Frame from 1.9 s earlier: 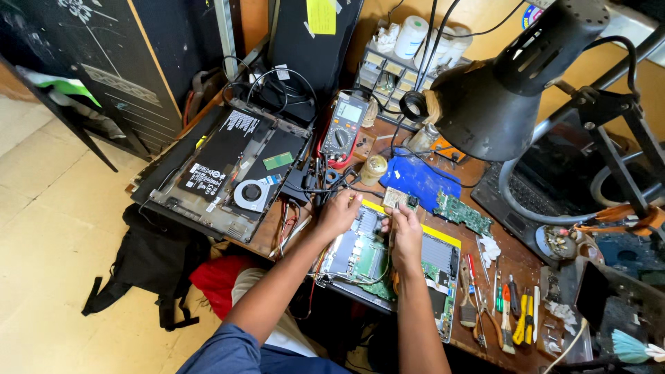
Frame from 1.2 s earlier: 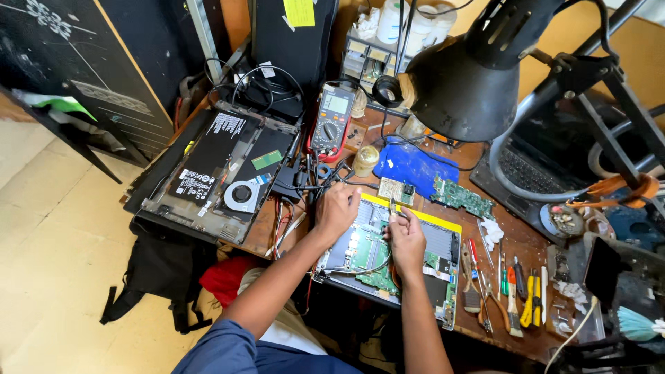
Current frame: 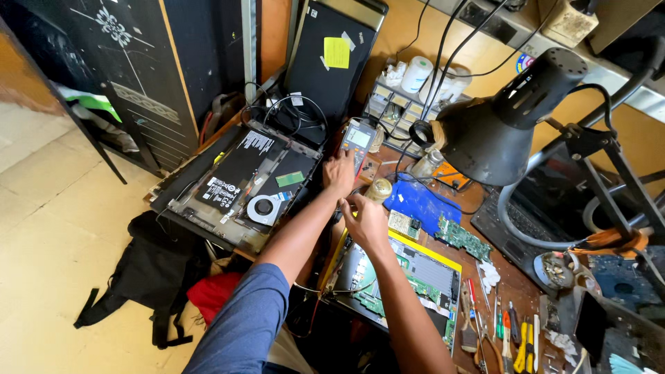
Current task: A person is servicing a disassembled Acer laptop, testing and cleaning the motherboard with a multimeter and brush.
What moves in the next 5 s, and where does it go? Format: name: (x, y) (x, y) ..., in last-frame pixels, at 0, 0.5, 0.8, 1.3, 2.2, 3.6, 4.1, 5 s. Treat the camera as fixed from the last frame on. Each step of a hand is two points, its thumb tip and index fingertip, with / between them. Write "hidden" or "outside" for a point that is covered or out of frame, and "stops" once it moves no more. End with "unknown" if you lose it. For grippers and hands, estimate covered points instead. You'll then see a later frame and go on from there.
red multimeter probe: (355, 239) (355, 239) (355, 239) (355, 239) (355, 239) (359, 232) (365, 223) (342, 206)
black multimeter probe: hidden hidden hidden hidden (373, 224) (384, 226) (390, 239) (371, 213)
left hand: (351, 160)/(347, 157) (349, 157)/(348, 167) (350, 156)/(343, 164) (351, 158)/(344, 156) (397, 241)/(403, 218) (352, 243)/(350, 237) (360, 229)/(361, 226) (338, 211)/(339, 210)
right hand: (340, 203)/(343, 202) (343, 209)/(344, 209) (345, 207)/(345, 206) (346, 210)/(344, 208) (400, 239)/(408, 215) (385, 238)/(385, 236) (395, 249)/(393, 239) (376, 222)/(372, 212)

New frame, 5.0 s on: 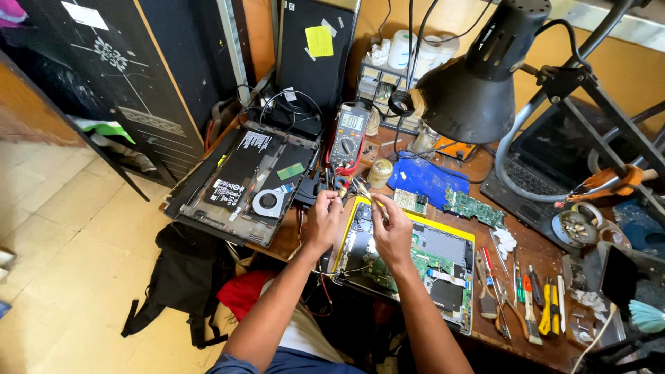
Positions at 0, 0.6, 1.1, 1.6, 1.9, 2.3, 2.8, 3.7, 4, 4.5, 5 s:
red multimeter probe: (340, 194) (338, 195) (340, 207) (345, 219) (348, 214) (360, 204) (359, 202) (369, 209) (386, 226) (377, 213) (369, 203)
black multimeter probe: (369, 196) (364, 194) (376, 214) (378, 227) (379, 222) (388, 213) (392, 205) (432, 216) (431, 235) (368, 209) (366, 200)
left hand: (338, 200)/(339, 199) (334, 203)/(336, 201) (337, 213)/(340, 211) (342, 222)/(345, 218) (345, 218)/(347, 215) (353, 211)/(354, 209) (351, 209)/(353, 208) (364, 219)/(364, 215) (382, 238)/(378, 229) (371, 223)/(371, 221) (360, 206)/(353, 176)
right hand: (375, 205)/(370, 196) (369, 205)/(365, 195) (379, 218)/(374, 206) (381, 228)/(376, 217) (383, 225)/(379, 213) (391, 219)/(387, 209) (398, 216)/(394, 205) (435, 232)/(439, 215) (423, 255)/(426, 244) (406, 264)/(406, 257) (443, 287)/(447, 286)

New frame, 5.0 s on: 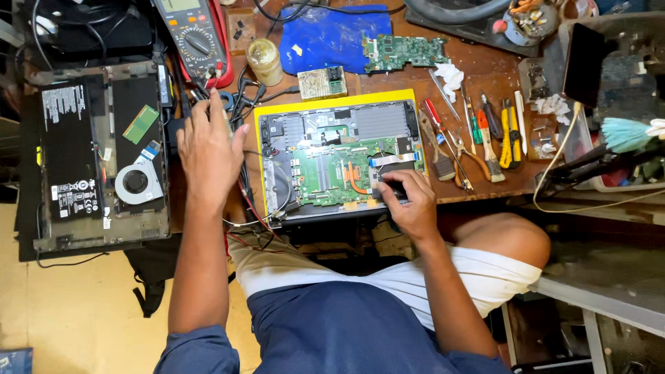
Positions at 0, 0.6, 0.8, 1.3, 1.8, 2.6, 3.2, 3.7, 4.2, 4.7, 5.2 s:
green laptop motherboard: (338, 171) (338, 171) (338, 171) (334, 170) (337, 156) (337, 160) (334, 160) (336, 159) (349, 172) (345, 155) (339, 144)
red multimeter probe: (245, 128) (212, 125) stops
black multimeter probe: (241, 124) (220, 116) stops
left hand: (246, 129)/(213, 92) (284, 190)/(280, 179) (277, 193)/(269, 185) (258, 187)/(257, 180) (289, 147)/(293, 147) (293, 149)/(299, 151) (291, 148)/(299, 150) (292, 149)/(299, 148) (302, 179)/(310, 151) (296, 181)/(305, 153) (292, 165)/(266, 125)
right hand: (382, 180)/(386, 176) (366, 197)/(373, 185) (360, 205)/(368, 181) (364, 197)/(372, 185) (357, 188)/(383, 151) (350, 168)/(362, 158) (350, 168)/(362, 158) (349, 167)/(362, 158) (373, 167)/(380, 163) (392, 196)/(389, 149) (382, 169)/(376, 167)

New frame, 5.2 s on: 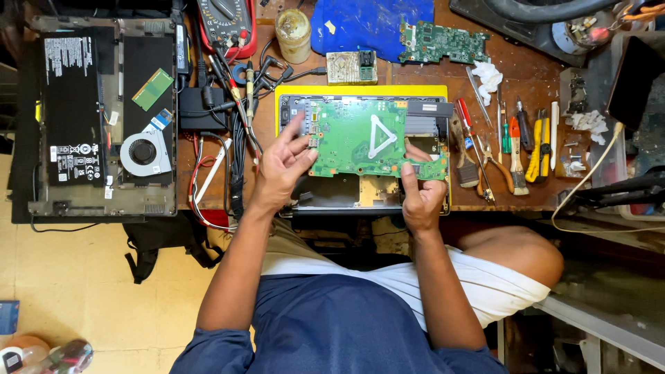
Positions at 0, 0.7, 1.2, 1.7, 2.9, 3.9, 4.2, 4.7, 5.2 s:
green laptop motherboard: (364, 137) (355, 135) (355, 137) (352, 139) (341, 131) (345, 128) (347, 126) (335, 122) (334, 118)
left hand: (312, 154)/(289, 108) (301, 140)/(300, 126) (304, 141)/(302, 124) (304, 140)/(302, 123) (295, 136)/(295, 116) (298, 131)/(297, 111) (297, 130)/(296, 111) (293, 129)/(292, 110) (287, 125)/(286, 108)
right hand: (407, 170)/(399, 166) (360, 195)/(362, 191) (379, 194)/(380, 170) (370, 189)/(371, 176) (380, 85)/(375, 75) outside outside outside (453, 26)/(443, 42)

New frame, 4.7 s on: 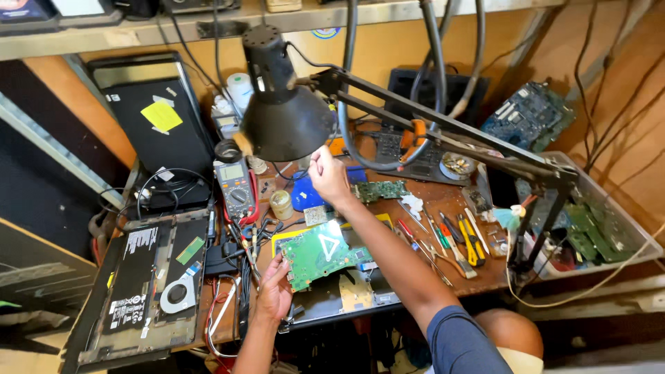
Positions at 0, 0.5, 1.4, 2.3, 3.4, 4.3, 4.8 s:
crumpled white tissue: (412, 205) (412, 205) (411, 228) (404, 256) (395, 270) (390, 269) (389, 268)
left hand: (288, 264)/(287, 251) (284, 263)/(282, 252) (291, 266)/(289, 253) (287, 268)/(286, 255) (293, 267)/(291, 257) (272, 268)/(273, 260) (251, 262)/(247, 255)
right hand: (310, 162)/(318, 166) (373, 179)/(371, 188) (436, 205)/(422, 216) (422, 239)/(407, 261) (384, 259)/(383, 262) stops

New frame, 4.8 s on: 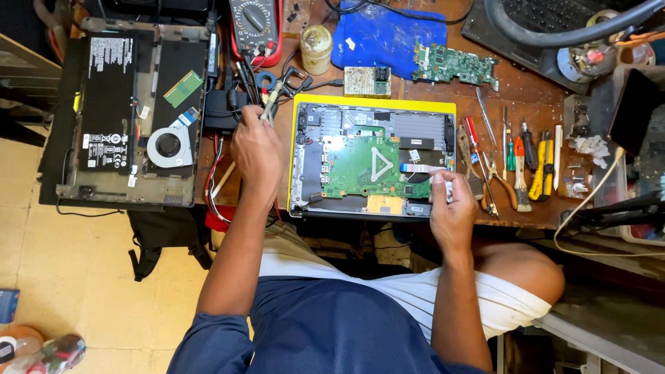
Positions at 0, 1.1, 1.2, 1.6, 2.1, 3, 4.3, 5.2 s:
red multimeter probe: (256, 102) (371, 176) (372, 182) (393, 196) (378, 199) (509, 196) (407, 186) (407, 187)
black multimeter probe: (271, 102) (382, 171) (384, 173) (407, 180) (360, 171) (216, 158) (305, 152) (308, 153)
crumpled white tissue: (449, 191) hidden hidden hidden hidden (496, 206) (401, 190) (400, 190)
left hand: (268, 125)/(265, 116) (366, 196)/(372, 199) (361, 197)/(369, 200) (340, 188)/(353, 191) (348, 197)/(361, 183) (159, 189)/(186, 157) (322, 145)/(317, 138) (326, 148)/(323, 142)
right hand: (439, 175)/(433, 174) (371, 190)/(369, 180) (373, 190)/(367, 181) (391, 193)/(386, 184) (374, 197)/(374, 184) (529, 209)/(511, 192) (387, 174)/(392, 170) (390, 174)/(393, 168)

